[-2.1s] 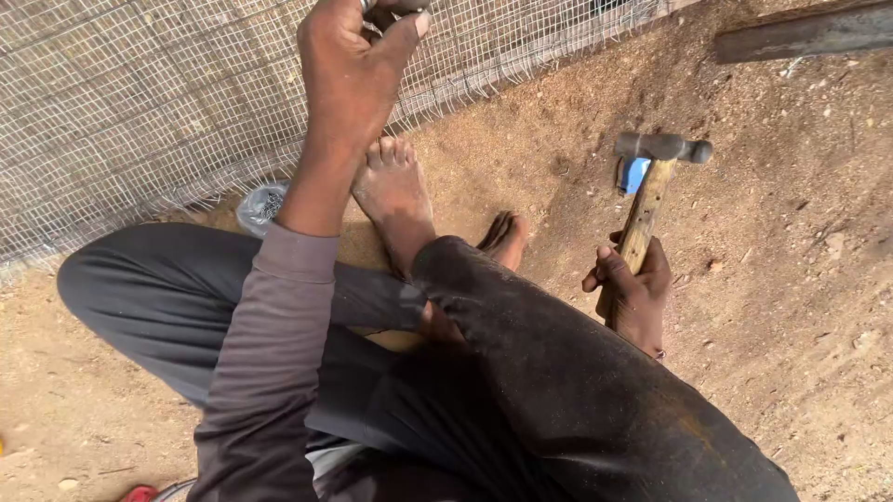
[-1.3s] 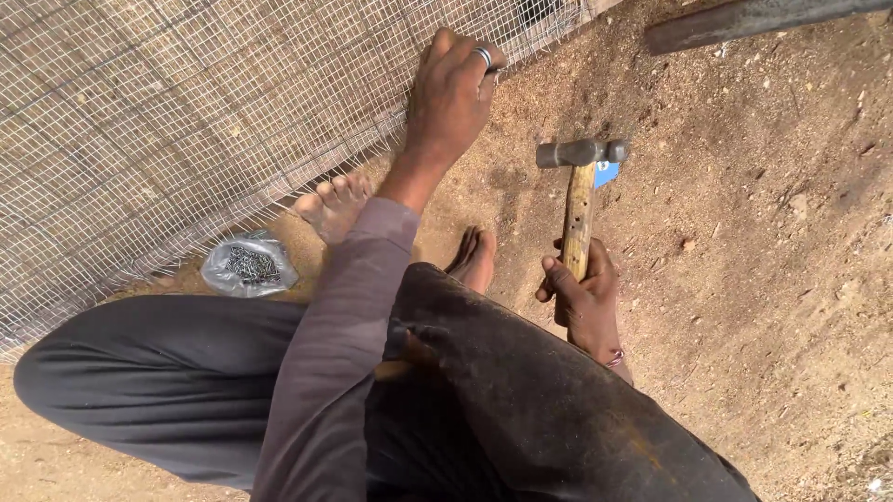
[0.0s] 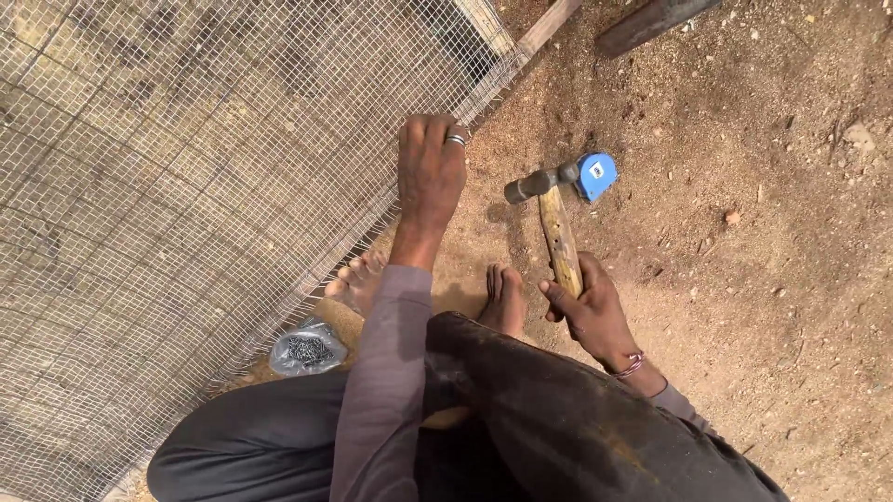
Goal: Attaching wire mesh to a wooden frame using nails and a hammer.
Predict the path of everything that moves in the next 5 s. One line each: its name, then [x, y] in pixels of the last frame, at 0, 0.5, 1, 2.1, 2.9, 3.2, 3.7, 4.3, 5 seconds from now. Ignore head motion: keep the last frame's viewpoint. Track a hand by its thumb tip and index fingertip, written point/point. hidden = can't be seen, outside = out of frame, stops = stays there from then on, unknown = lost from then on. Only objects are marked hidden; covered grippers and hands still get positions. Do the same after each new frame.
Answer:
ball-peen hammer with wooden handle: [554, 223] [552, 218] [532, 195] [533, 182] [539, 168] [538, 165] [554, 170] [578, 173] [563, 149]
left hand: [459, 136]/[460, 128] [474, 130]/[481, 118] [460, 138]/[461, 80] [475, 147]/[474, 70] [486, 141]/[473, 64] [487, 140]/[474, 64] [471, 133]/[476, 66] [497, 159]/[464, 84] [434, 138]/[450, 82]
right hand: [544, 284]/[554, 265] [541, 284]/[559, 253] [531, 260]/[543, 228] [523, 240]/[539, 212] [526, 229]/[544, 202] [527, 229]/[542, 204] [537, 235]/[551, 209] [553, 223]/[562, 202] [536, 198]/[545, 192]

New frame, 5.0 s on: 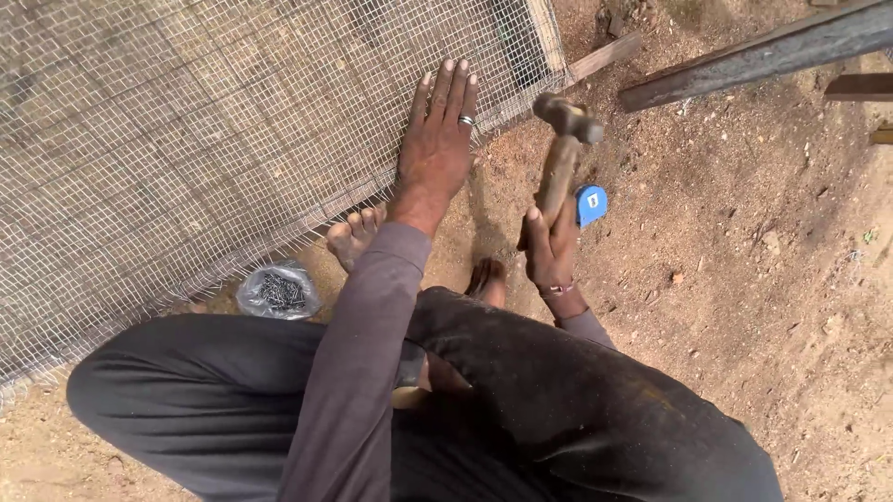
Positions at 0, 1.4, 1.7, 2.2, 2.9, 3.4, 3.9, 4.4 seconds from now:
ball-peen hammer with wooden handle: [560, 162] [521, 158] [518, 161] [549, 141] [524, 123] [514, 140] [522, 136] [496, 133]
left hand: [444, 124]/[472, 75] [430, 128]/[467, 69] [422, 127]/[464, 68] [435, 122]/[461, 68] [434, 126]/[463, 69] [302, 271]/[299, 272] [267, 294]/[270, 293] [266, 315]/[267, 301]
right hand: [528, 201]/[534, 199] [530, 182]/[539, 186] [512, 189]/[529, 188] [518, 178]/[529, 177] [510, 169]/[522, 160] [502, 191]/[511, 182] [503, 189]/[512, 167] [488, 186]/[500, 166]

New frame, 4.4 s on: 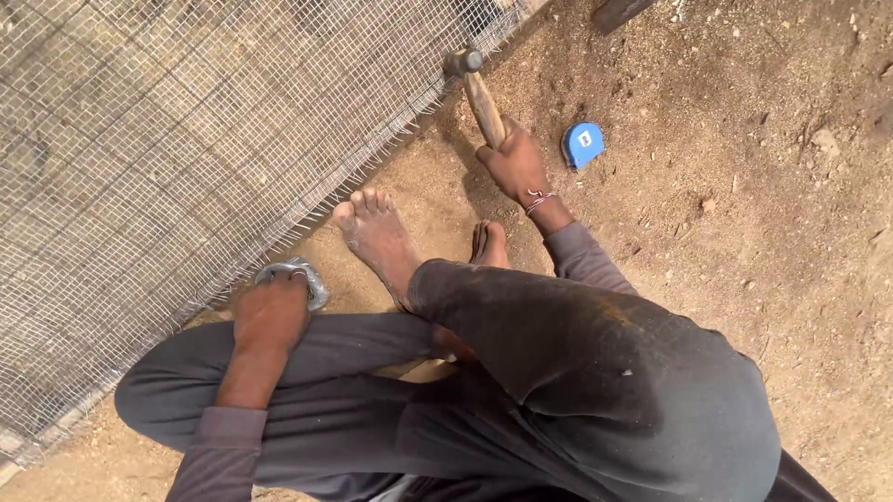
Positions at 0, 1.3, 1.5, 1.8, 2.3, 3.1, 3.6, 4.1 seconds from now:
ball-peen hammer with wooden handle: [480, 100] [537, 101] [578, 109] [596, 132] [583, 121] [546, 102] [541, 93] [522, 63]
left hand: [297, 298]/[297, 287] [380, 227]/[385, 219] [434, 119]/[439, 110] [489, 23]/[493, 8] [493, 31]/[494, 37] [488, 47]/[485, 27] [484, 59]/[481, 20] [471, 54]/outside
right hand: [480, 153]/[491, 132] [507, 146]/[519, 137] [536, 149]/[551, 145] [544, 165]/[556, 172] [538, 162]/[552, 166] [526, 150]/[537, 130] [523, 153]/[538, 128] [500, 122]/[510, 103]

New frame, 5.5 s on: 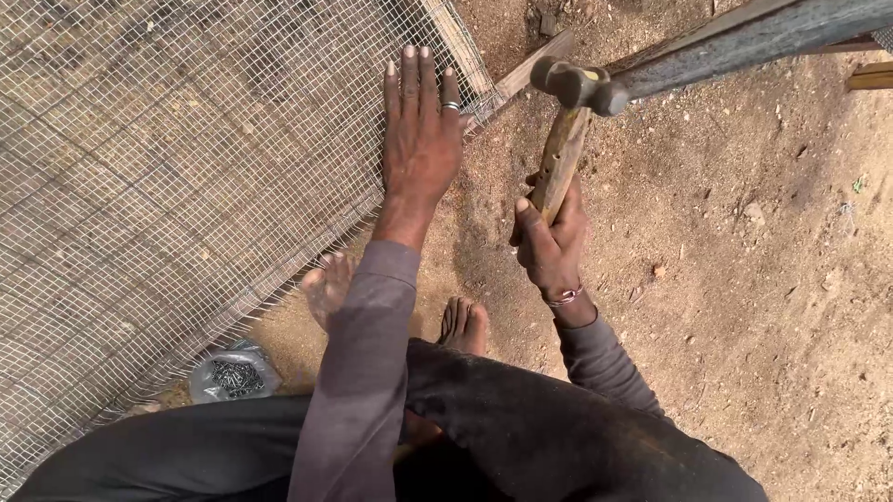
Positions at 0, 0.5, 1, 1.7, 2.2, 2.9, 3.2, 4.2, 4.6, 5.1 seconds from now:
ball-peen hammer with wooden handle: [565, 139] [582, 132] [567, 136] [592, 128] [563, 125] [594, 117] [571, 119] [506, 134] [480, 146] [463, 186]
left hand: [467, 115]/[450, 62] [470, 108]/[438, 85] [463, 115]/[445, 78] [463, 104]/[445, 76] [469, 106]/[452, 76] [461, 101]/[448, 76] [448, 94]/[449, 69] [328, 193]/[302, 122] outside outside
right hand: [524, 199]/[539, 174] [538, 191]/[550, 168] [544, 185]/[555, 172] [538, 186]/[548, 174] [537, 178]/[544, 170] [554, 172]/[551, 157] [530, 170]/[538, 154] [511, 176]/[524, 164] [501, 194]/[518, 162] [486, 196]/[487, 170]

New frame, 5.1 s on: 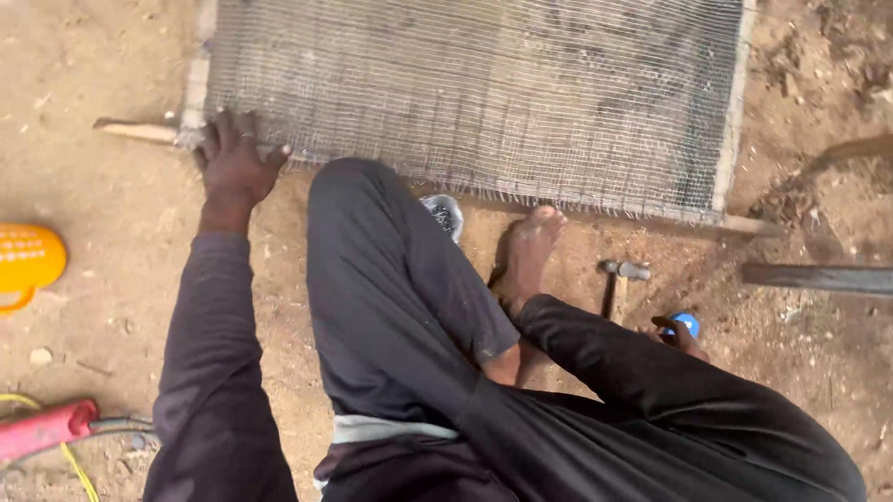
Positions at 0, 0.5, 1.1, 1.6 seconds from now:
left hand: [288, 150]/[247, 110] [280, 145]/[240, 106] [285, 141]/[244, 94] [274, 147]/[227, 95]
right hand: [633, 294]/[634, 284] [708, 309]/[645, 288] [671, 273]/[603, 274] [892, 225]/[845, 196]

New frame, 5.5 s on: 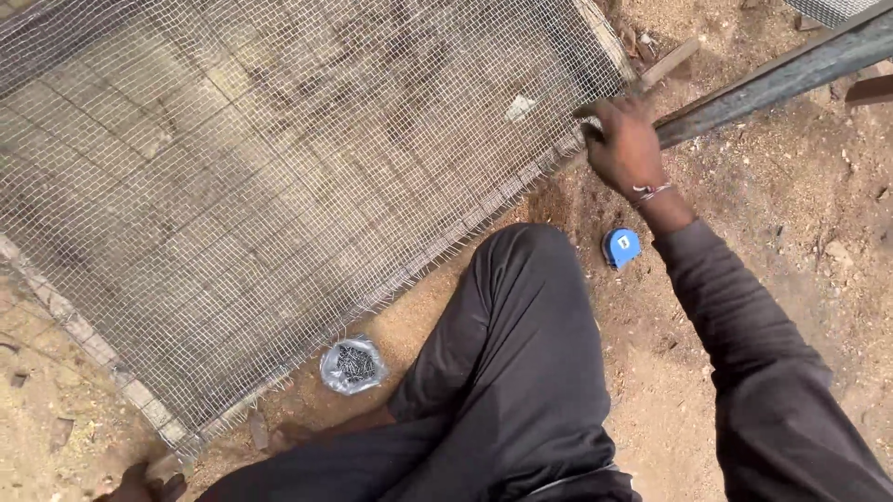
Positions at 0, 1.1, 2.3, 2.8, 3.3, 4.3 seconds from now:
ball-peen hammer with wooden handle: hidden hidden hidden [545, 180] [250, 307] [34, 425]
right hand: [590, 129]/[579, 115] [491, 215]/[495, 209] [592, 211]/[589, 204] [534, 214]/[551, 212] [289, 353]/[295, 327] [98, 473]/[100, 435]

